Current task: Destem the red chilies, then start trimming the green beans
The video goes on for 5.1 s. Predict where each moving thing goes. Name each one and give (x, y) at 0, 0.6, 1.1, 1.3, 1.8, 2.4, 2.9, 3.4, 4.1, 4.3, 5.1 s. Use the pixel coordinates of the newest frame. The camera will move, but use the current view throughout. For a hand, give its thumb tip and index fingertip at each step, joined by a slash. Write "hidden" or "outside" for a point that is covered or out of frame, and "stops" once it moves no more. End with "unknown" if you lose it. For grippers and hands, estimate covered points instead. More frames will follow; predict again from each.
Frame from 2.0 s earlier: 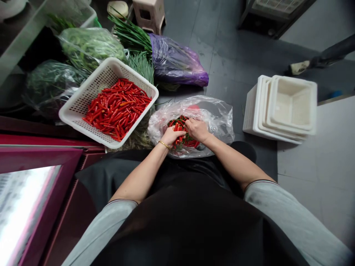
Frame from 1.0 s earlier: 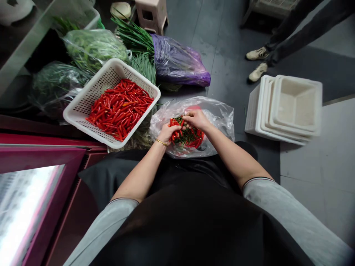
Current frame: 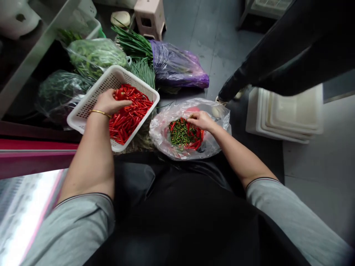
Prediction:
handful of red chilies: hidden hidden (165, 115) (164, 116) (173, 138) (178, 148) (189, 155) (185, 150) (177, 133) (175, 138) (183, 138)
left hand: (127, 103)/(117, 97) (187, 140)/(188, 140) (166, 117)/(166, 117) (166, 120)/(169, 118) (178, 129)/(177, 133) (186, 141)/(184, 144) (193, 157)/(193, 160) (191, 152)/(189, 156) (187, 130)/(184, 138) (182, 131)/(181, 137) (188, 137)/(187, 137)
right hand: (188, 120)/(189, 124) (192, 132)/(193, 134) (187, 130)/(188, 119) (175, 143)/(172, 134) (184, 129)/(182, 127) (186, 145)/(183, 145) (189, 139)/(195, 146) (189, 140)/(191, 154) (198, 126)/(197, 128) (196, 132)/(197, 131) (202, 121)/(204, 123)

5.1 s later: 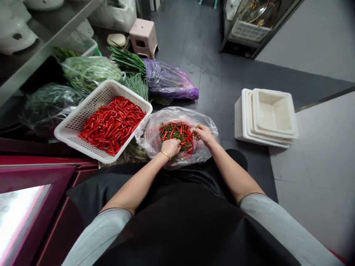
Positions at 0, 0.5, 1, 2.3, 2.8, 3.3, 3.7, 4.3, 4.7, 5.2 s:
handful of red chilies: (175, 146) (152, 140) (162, 143) (157, 139) (172, 141) (162, 142) (165, 140) (162, 144) (169, 147) (150, 136)
left hand: (180, 144)/(179, 145) (162, 142)/(162, 144) (172, 147)/(170, 148) (162, 139)/(160, 140) (181, 143)/(176, 144) (167, 137)/(168, 138) (173, 136)/(169, 140) (166, 138)/(166, 139) (177, 139)/(175, 142) (156, 130)/(156, 128)
right hand: (193, 129)/(194, 130) (193, 129)/(195, 130) (171, 136)/(174, 137) (164, 137)/(164, 136) (178, 138)/(178, 142) (179, 132)/(184, 133) (175, 145)/(179, 151) (176, 134)/(184, 134) (178, 148)/(181, 152) (174, 151)/(179, 154)

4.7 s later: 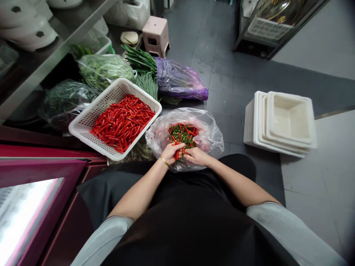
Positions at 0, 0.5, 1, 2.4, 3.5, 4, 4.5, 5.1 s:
handful of red chilies: (177, 150) (159, 138) (158, 141) (171, 142) (177, 142) (173, 148) (175, 144) (173, 140)
left hand: (186, 143)/(184, 145) (166, 133)/(165, 130) (168, 137)/(162, 138) (182, 142)/(178, 140) (186, 145)/(180, 143) (178, 146)/(177, 143) (183, 142)/(180, 141) (181, 139)/(177, 136)
right hand: (186, 152)/(189, 156) (182, 155)/(187, 158) (190, 134)/(192, 133) (191, 130)/(190, 130) (187, 138)/(189, 139) (188, 137)/(193, 139) (187, 144)/(188, 144) (181, 145)/(184, 148)

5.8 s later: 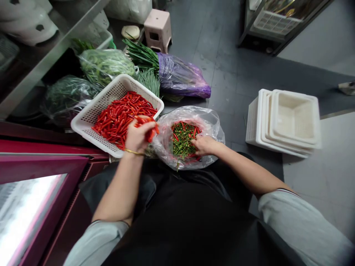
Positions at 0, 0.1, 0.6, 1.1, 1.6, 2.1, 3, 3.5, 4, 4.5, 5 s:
handful of red chilies: (146, 126) (126, 113) hidden hidden hidden hidden hidden hidden hidden hidden hidden
handful of red chilies: hidden hidden hidden hidden hidden hidden hidden hidden hidden (168, 135) (175, 136)
left hand: (162, 125)/(157, 123) (140, 113)/(133, 111) (139, 124)/(137, 118) (142, 136)/(143, 131) (155, 140)/(154, 137) (138, 131)/(135, 127) (183, 150)/(182, 150) (181, 133)/(179, 137) unknown
right hand: (191, 151)/(191, 148) (189, 138)/(190, 136) (188, 125)/(188, 124) (187, 124)/(186, 124) (184, 119)/(187, 120) (171, 136)/(174, 137) (194, 127)/(194, 127) (182, 137)/(185, 135) (183, 139)/(185, 137) (190, 132)/(189, 131) (184, 140)/(188, 141)

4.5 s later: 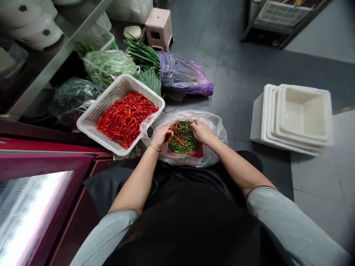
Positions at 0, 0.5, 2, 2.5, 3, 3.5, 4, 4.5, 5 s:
handful of red chilies: (169, 133) (176, 135) (185, 145) (174, 109) (176, 131) (180, 131) (185, 148) (180, 148) (173, 144)
left hand: (172, 131)/(173, 134) (182, 133)/(179, 135) (192, 153)/(183, 149) (179, 112)/(178, 112) (179, 134)/(182, 130) (191, 132)/(184, 133) (192, 147)/(187, 148) (186, 147)/(186, 151) (178, 141)/(178, 141)
right hand: (191, 131)/(191, 129) (185, 139)/(190, 139) (205, 136)/(207, 133) (192, 133)/(189, 121) (204, 128)/(205, 128) (193, 130)/(196, 133) (189, 150)/(191, 156) (189, 161)/(190, 168) (197, 136)/(202, 137)

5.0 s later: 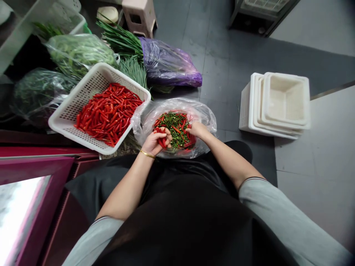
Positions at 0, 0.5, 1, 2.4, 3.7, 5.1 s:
handful of red chilies: (161, 137) (166, 133) (166, 127) (161, 134) (171, 124) (164, 127)
left hand: (166, 134)/(166, 134) (177, 132)/(173, 135) (175, 126)/(172, 125) (168, 129)/(167, 131) (180, 128)/(174, 126) (175, 128)/(171, 127)
right hand: (188, 128)/(192, 128) (180, 127)/(181, 126) (176, 129)/(176, 128) (184, 121)/(188, 121) (175, 122)/(178, 125) (181, 135)/(178, 131)

